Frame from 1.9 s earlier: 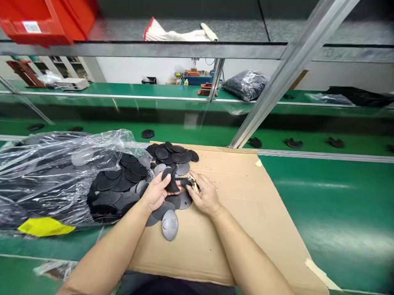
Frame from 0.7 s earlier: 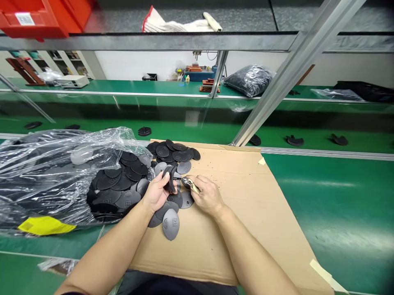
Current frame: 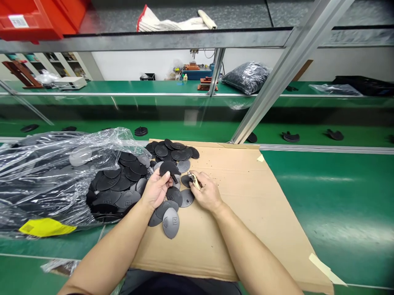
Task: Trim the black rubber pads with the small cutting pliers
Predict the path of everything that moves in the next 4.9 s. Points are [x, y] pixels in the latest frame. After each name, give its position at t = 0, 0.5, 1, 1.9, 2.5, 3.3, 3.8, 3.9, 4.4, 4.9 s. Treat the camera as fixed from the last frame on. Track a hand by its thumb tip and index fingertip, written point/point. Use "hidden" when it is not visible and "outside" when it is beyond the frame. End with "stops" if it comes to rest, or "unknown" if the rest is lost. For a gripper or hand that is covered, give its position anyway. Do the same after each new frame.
small cutting pliers: [195, 180] [187, 187] [184, 190] [198, 177] [191, 177] [207, 173] [202, 179] [199, 180] stops
black curved rubber pad: [169, 170] [173, 179] [172, 181] [170, 174] [166, 170] [166, 170] [162, 171] [163, 171] [174, 178] [175, 180]
left hand: [171, 173]/[167, 169] [172, 175]/[174, 169] [174, 177]/[176, 172] [170, 172]/[168, 166] [173, 175]/[170, 172] [176, 178]/[174, 172] [176, 176]/[171, 173] [177, 176]/[172, 173] [182, 184]/[182, 177] [183, 184]/[182, 177]
right hand: [193, 183]/[188, 174] [188, 189]/[182, 178] [187, 194]/[179, 181] [196, 181]/[192, 172] [194, 181]/[188, 173] [196, 176]/[198, 170] [190, 186]/[190, 173] [187, 185]/[189, 175] stops

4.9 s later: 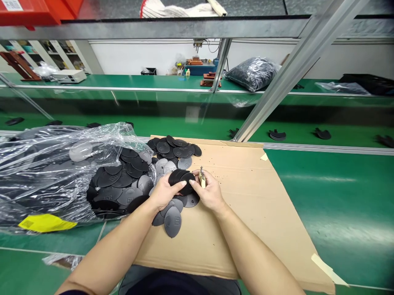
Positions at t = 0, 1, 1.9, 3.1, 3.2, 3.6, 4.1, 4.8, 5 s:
small cutting pliers: [202, 178] [198, 181] [198, 188] [223, 170] [226, 170] [225, 170] [214, 172] [193, 183] [192, 184]
black curved rubber pad: [177, 178] [176, 180] [180, 179] [164, 130] stops
black curved rubber pad: [233, 133] [233, 133] [233, 133] [233, 133] [233, 133] [235, 134] [213, 139] [165, 176] [163, 174]
left hand: [186, 182]/[184, 175] [186, 183]/[184, 178] [184, 177]/[184, 173] [204, 134]/[199, 126] [215, 135]/[210, 130] [228, 138]/[223, 127] [199, 141]/[194, 135] [171, 170]/[168, 163] [173, 173]/[169, 164]
right hand: [191, 181]/[193, 174] [189, 182]/[193, 185] [189, 184]/[186, 181] [217, 164]/[213, 166] [219, 164]/[214, 167] [219, 164]/[215, 167] [206, 171]/[211, 160] [188, 185]/[186, 171] [187, 186]/[184, 173]

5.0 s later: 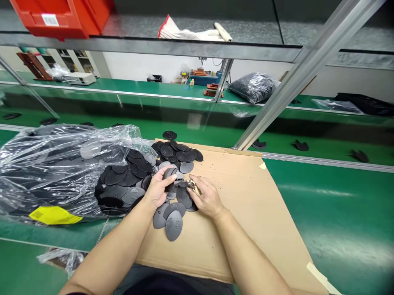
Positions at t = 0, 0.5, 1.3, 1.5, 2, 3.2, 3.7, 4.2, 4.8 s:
small cutting pliers: [194, 187] [193, 187] [201, 184] [197, 189] [192, 194] [184, 195] [183, 195] [188, 198] [178, 209]
black curved rubber pad: [170, 175] [171, 178] [174, 176] [179, 178] [172, 180] [173, 189] [174, 190] [166, 182] [173, 174]
black oval rubber disc: [184, 197] [184, 197] [184, 197] [184, 197] [184, 197] [184, 197] [184, 197] [184, 197] [192, 189]
left hand: [177, 175]/[173, 167] [178, 177]/[174, 168] [182, 180]/[176, 170] [183, 181]/[178, 171] [172, 170]/[172, 168] [177, 177]/[176, 175] [178, 177]/[177, 175] [169, 171]/[172, 168] [172, 169]/[167, 163]
right hand: [190, 189]/[188, 176] [190, 189]/[187, 178] [194, 185]/[193, 176] [191, 189]/[189, 183] [187, 194]/[184, 183] [186, 197]/[180, 187] [189, 199]/[181, 191] [186, 201]/[183, 197] [179, 213]/[173, 207]

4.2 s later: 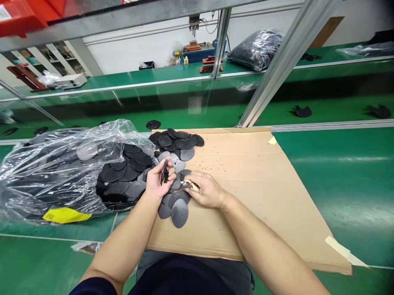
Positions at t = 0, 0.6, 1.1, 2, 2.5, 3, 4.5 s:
small cutting pliers: [190, 185] [181, 197] [207, 167] [203, 168] [203, 170] [201, 177] [213, 163]
black curved rubber pad: [164, 172] [173, 163] [174, 161] [183, 172] [184, 172] [185, 172] [178, 121]
black oval rubber disc: [182, 196] [186, 181] [190, 169] [189, 171] [189, 172] [183, 170] hidden
left hand: [167, 161]/[170, 157] [169, 159]/[165, 153] [174, 161]/[172, 159] [187, 173]/[186, 166] [189, 174]/[186, 166] [184, 169]/[185, 163] [162, 224]/[168, 215]
right hand: [188, 188]/[184, 185] [183, 201]/[176, 196] [196, 170]/[198, 170] [192, 170]/[193, 168] [191, 171]/[197, 175] [191, 175]/[188, 173] [205, 163]/[203, 158]

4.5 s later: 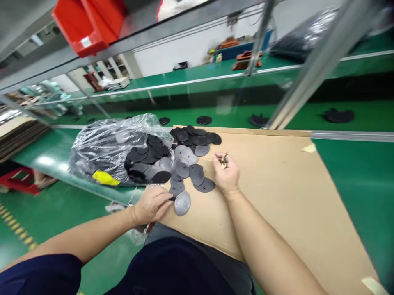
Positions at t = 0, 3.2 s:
small cutting pliers: [224, 161] [207, 162]
left hand: [168, 203]/[174, 197] [154, 231]/[155, 215]
right hand: [215, 158]/[215, 155] [198, 162]/[205, 159]

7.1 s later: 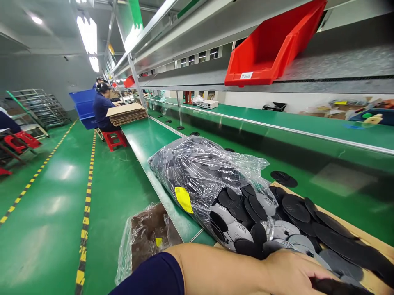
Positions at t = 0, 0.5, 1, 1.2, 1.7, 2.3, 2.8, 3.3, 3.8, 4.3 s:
black curved rubber pad: hidden [335, 293] [318, 258] [308, 248] [319, 260] [321, 261] [320, 258] [334, 271] [315, 266] [319, 276]

